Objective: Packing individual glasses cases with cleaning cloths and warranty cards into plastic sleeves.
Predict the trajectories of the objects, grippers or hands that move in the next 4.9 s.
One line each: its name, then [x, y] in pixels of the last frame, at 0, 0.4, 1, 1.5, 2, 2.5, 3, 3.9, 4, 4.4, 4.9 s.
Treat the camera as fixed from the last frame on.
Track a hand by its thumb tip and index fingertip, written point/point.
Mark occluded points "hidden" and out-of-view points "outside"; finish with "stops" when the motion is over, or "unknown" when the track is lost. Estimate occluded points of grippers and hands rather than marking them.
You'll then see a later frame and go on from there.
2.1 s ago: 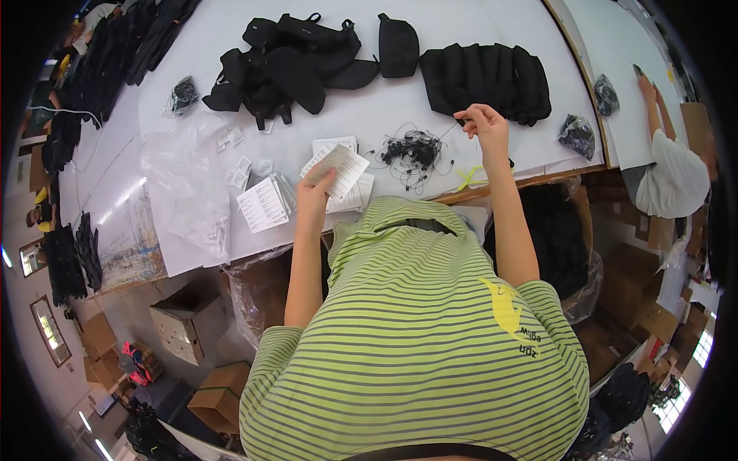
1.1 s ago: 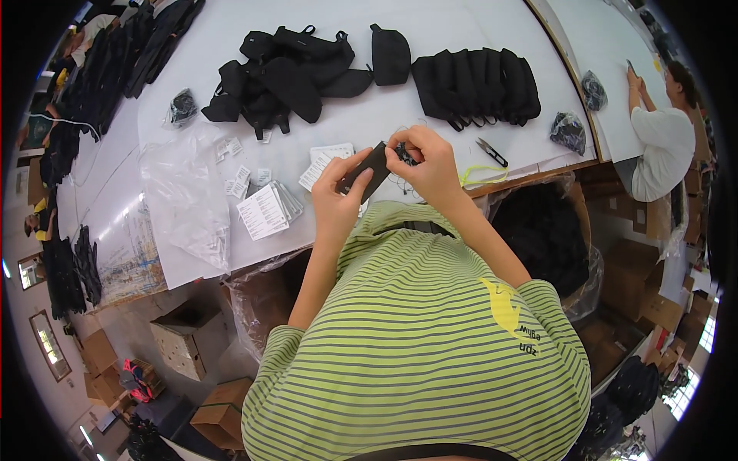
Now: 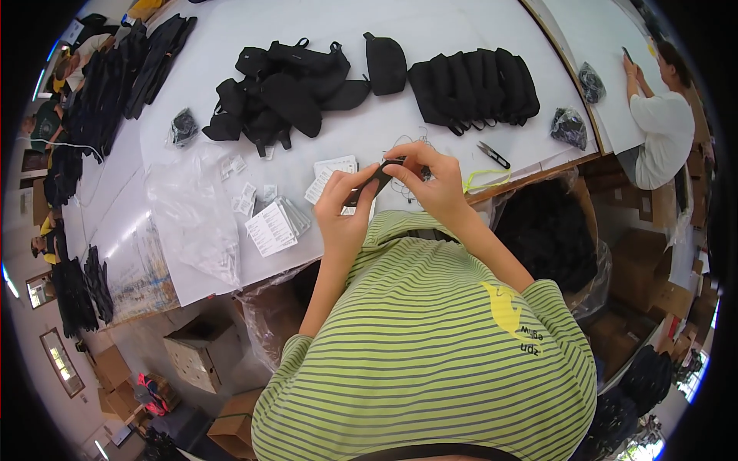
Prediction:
black zippered glasses case: [291, 103] [291, 103] [291, 103] [291, 111] [373, 138] [371, 155] [369, 163] [401, 192] [401, 192] [399, 201] [379, 181]
black and white hang tag: [369, 184] [383, 193] [371, 210] [379, 180] hidden hidden hidden hidden hidden hidden hidden
thin black tag string: [392, 161] [386, 170] [374, 176] [384, 156] hidden hidden hidden hidden hidden hidden hidden
left hand: [375, 185]/[374, 165] [369, 187]/[371, 173] [365, 176]/[368, 174] [256, 104]/[255, 91] [353, 137]/[354, 126] [379, 174]/[376, 170] [383, 181]/[382, 176] [389, 171]/[388, 169] [390, 171]/[388, 170] [394, 177]/[388, 175] [443, 232]/[437, 225]
right hand: [388, 170]/[391, 156] [390, 175]/[390, 165] [380, 180]/[382, 182] [389, 168]/[392, 171] [390, 155]/[391, 155] [392, 177]/[391, 174] [395, 187]/[394, 182] [405, 160]/[406, 168] [404, 161]/[404, 168] [400, 176]/[402, 179] [393, 198]/[401, 184]

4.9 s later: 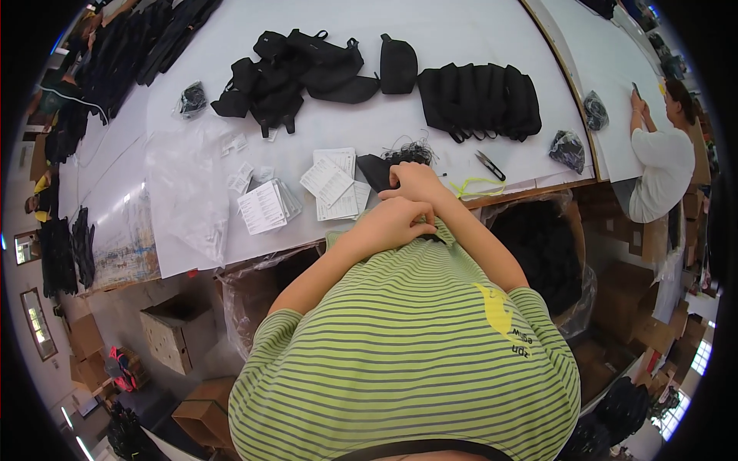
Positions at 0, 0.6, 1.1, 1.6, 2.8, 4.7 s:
black zippered glasses case: [376, 173] [390, 161] [397, 189] [397, 216] [419, 212] [413, 206]
black and white hang tag: hidden hidden hidden hidden [442, 153] [451, 137]
left hand: [432, 230]/[428, 222] [384, 187]/[389, 171] [372, 205]/[384, 197] [373, 246]/[368, 225] [380, 245]/[376, 230] [376, 229]/[374, 212]
right hand: [387, 194]/[396, 181] [417, 180]/[420, 171] [429, 204]/[431, 193] [425, 200]/[410, 187] [455, 145]/[441, 160] [461, 137]/[461, 150]

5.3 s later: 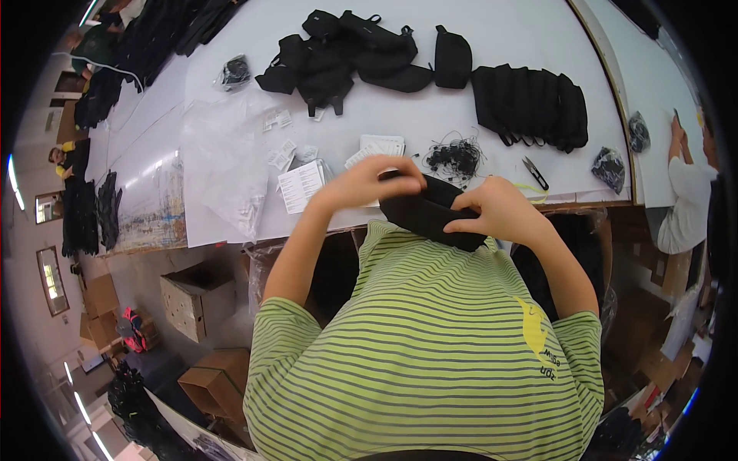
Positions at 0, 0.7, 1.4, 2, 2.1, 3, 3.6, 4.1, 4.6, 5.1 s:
black zippered glasses case: [430, 211] [438, 166] [435, 127] [471, 174] [472, 176] [440, 144] [432, 145] [446, 134] [458, 169] [462, 173]
left hand: [404, 178]/[404, 173] [354, 102]/[349, 98] [415, 139]/[417, 117] [459, 187]/[455, 156] [460, 189]/[456, 160] [410, 124]/[434, 137] [403, 116]/[419, 127] [406, 127]/[424, 119] [414, 165]/[405, 132] [408, 147]/[405, 150]
right hand: [450, 230]/[458, 217] [459, 195]/[469, 186] [489, 163]/[485, 158] [499, 143]/[509, 120] [505, 141]/[513, 122] [453, 211]/[454, 201] [448, 220]/[450, 210] [456, 184]/[464, 146] [494, 167]/[493, 135] [489, 173]/[487, 155]

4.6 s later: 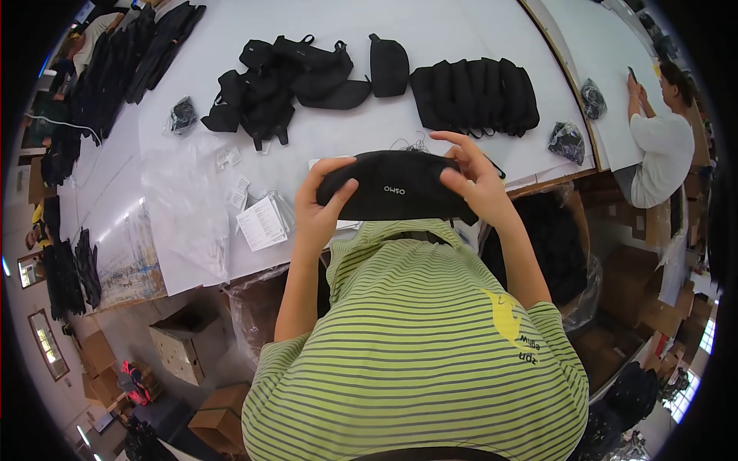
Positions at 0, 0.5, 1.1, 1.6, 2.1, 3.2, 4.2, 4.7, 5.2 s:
black zippered glasses case: [395, 187] [402, 189] [510, 76] [508, 84] stops
black zippered glasses case: [268, 116] [268, 116] [268, 116] [268, 116] [268, 116] [268, 116] [268, 114] [332, 142] [340, 160]
black and white hang tag: hidden hidden [326, 193] [325, 195] [332, 181] [363, 211] [379, 132] [369, 163] [362, 186]
thin black tag string: hidden hidden hidden hidden [380, 155] [378, 180] [399, 117] [370, 147] hidden
left hand: [358, 186]/[344, 156] [351, 168]/[349, 172] [328, 206]/[304, 188] [319, 199]/[309, 198] [350, 184]/[331, 173] [356, 179]/[366, 185] [288, 134]/[282, 134] [354, 163]/[359, 157] [358, 177]/[355, 171]
right hand: [438, 174]/[434, 141] [436, 179]/[432, 160] [507, 98]/[525, 87] [423, 142]/[424, 139] [375, 150]/[376, 146] [383, 185]/[384, 179] [401, 131]/[401, 134] [375, 152]/[377, 151] [370, 177]/[371, 172]

